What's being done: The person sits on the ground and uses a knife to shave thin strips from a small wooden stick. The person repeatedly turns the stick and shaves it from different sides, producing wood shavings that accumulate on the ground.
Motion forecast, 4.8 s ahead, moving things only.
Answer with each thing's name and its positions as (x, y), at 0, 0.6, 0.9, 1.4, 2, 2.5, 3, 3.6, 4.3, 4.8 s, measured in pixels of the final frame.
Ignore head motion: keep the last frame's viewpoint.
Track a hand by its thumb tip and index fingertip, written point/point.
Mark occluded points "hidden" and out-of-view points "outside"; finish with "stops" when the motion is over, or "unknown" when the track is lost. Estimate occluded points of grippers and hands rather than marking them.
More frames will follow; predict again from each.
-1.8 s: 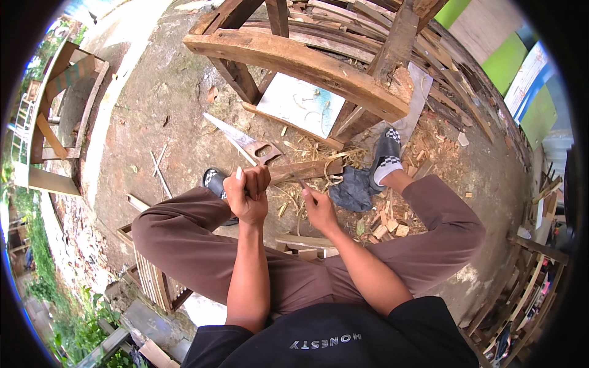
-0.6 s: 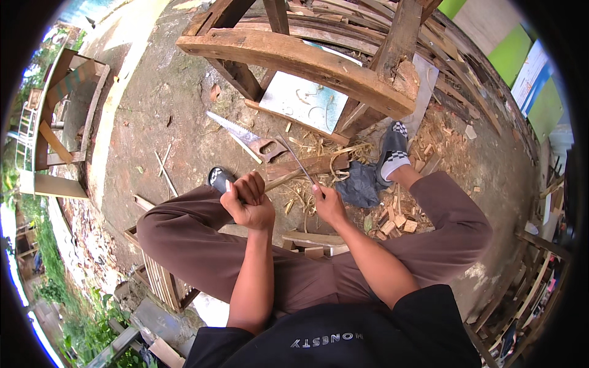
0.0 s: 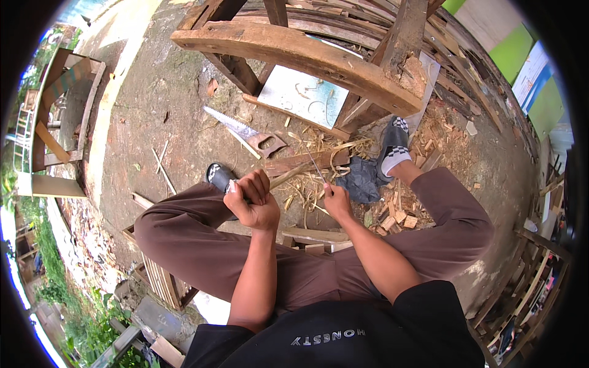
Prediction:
long knife with wooden handle: (318, 171) (306, 166) (303, 166) (311, 166) (311, 165) (324, 169) (326, 170) (299, 172) (299, 170) (292, 172)
left hand: (231, 184)/(253, 205) (219, 185)/(247, 206) (219, 185)/(250, 205) (217, 187)/(247, 206) (216, 188)/(248, 207) (216, 185)/(248, 206) (220, 180)/(245, 202) (198, 187)/(240, 206) (212, 182)/(242, 215) (207, 180)/(236, 211)
right hand: (322, 183)/(321, 180) (314, 183)/(313, 180) (315, 183)/(314, 176) (316, 182)/(315, 176) (321, 180)/(320, 175) (329, 181)/(328, 180) (326, 180)/(324, 182) (312, 195)/(308, 178) stops

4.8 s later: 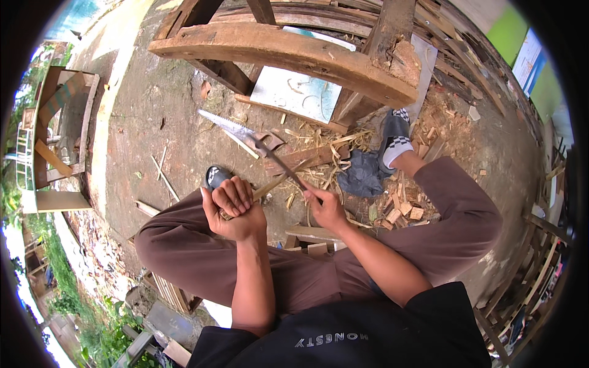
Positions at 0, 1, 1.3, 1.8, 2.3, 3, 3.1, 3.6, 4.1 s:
long knife with wooden handle: (289, 172) (306, 167) (307, 165) (298, 173) (309, 172) (328, 170) (328, 163) (325, 134) (301, 155)
thin wooden stick: (266, 189) (264, 183) (265, 181) (264, 180) (264, 181) (250, 191) (226, 196) (221, 194) (216, 195)
left hand: (199, 189)/(229, 218) (188, 191)/(216, 213) (187, 190)/(214, 209) (188, 191)/(215, 208) (187, 192)/(212, 206) (162, 206)/(194, 219) (115, 223)/(150, 241) (86, 191)/(107, 210) (96, 176)/(109, 198)
right hand: (307, 192)/(305, 178) (317, 185)/(316, 177) (319, 186)/(320, 179) (315, 191)/(313, 178) (322, 187)/(321, 178) (329, 182)/(330, 189) (336, 185)/(338, 188) (341, 182)/(339, 175) (317, 193)/(318, 184)

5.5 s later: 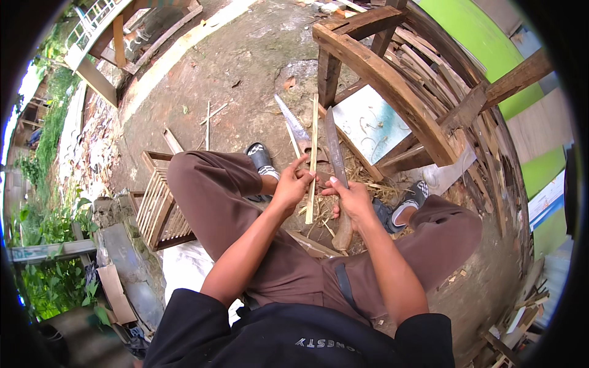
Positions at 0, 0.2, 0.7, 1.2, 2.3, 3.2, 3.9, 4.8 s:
long knife with wooden handle: (339, 173) (361, 168) (386, 181) (384, 178) (377, 170) (368, 173) (347, 190) (334, 180)
thin wooden stick: (313, 161) (293, 173) (328, 175) (343, 173) (346, 153) (335, 173) (329, 169) (341, 168)
left hand: (314, 173)/(312, 161) (293, 167)/(307, 169) (335, 175)/(338, 177) (337, 172)/(335, 170) (367, 140)/(362, 134) (360, 133)/(353, 156) (311, 147)/(302, 178) (306, 144)/(309, 177)
right hand: (332, 179)/(328, 186) (354, 170)/(347, 177) (380, 181)/(372, 187) (379, 179)/(369, 185) (374, 169)/(367, 177) (363, 173)/(357, 180) (351, 201)/(342, 200) (336, 197)/(332, 207)

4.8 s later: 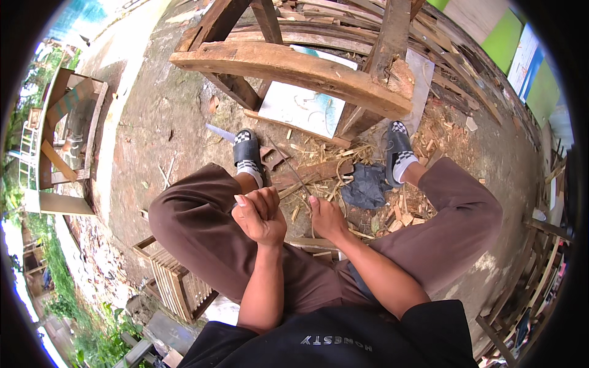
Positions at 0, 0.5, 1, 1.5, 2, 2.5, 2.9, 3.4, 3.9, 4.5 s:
long knife with wooden handle: (302, 182) (287, 192) (301, 186) (294, 189) (300, 189) (298, 185) (301, 182) stops
left hand: (234, 196)/(260, 220) (233, 206)/(260, 227) (231, 210)/(260, 229) (230, 208)/(258, 226) (226, 208)/(255, 227) (223, 209)/(251, 225) (224, 210)/(254, 225) (221, 211)/(252, 227) (227, 208)/(257, 226) (237, 196)/(264, 222)
right hand: (312, 199)/(315, 208) (304, 209)/(310, 216) (313, 201)/(318, 211) (307, 204)/(312, 212) (309, 204)/(315, 212) (308, 199)/(314, 207) (313, 196)/(317, 206) stops

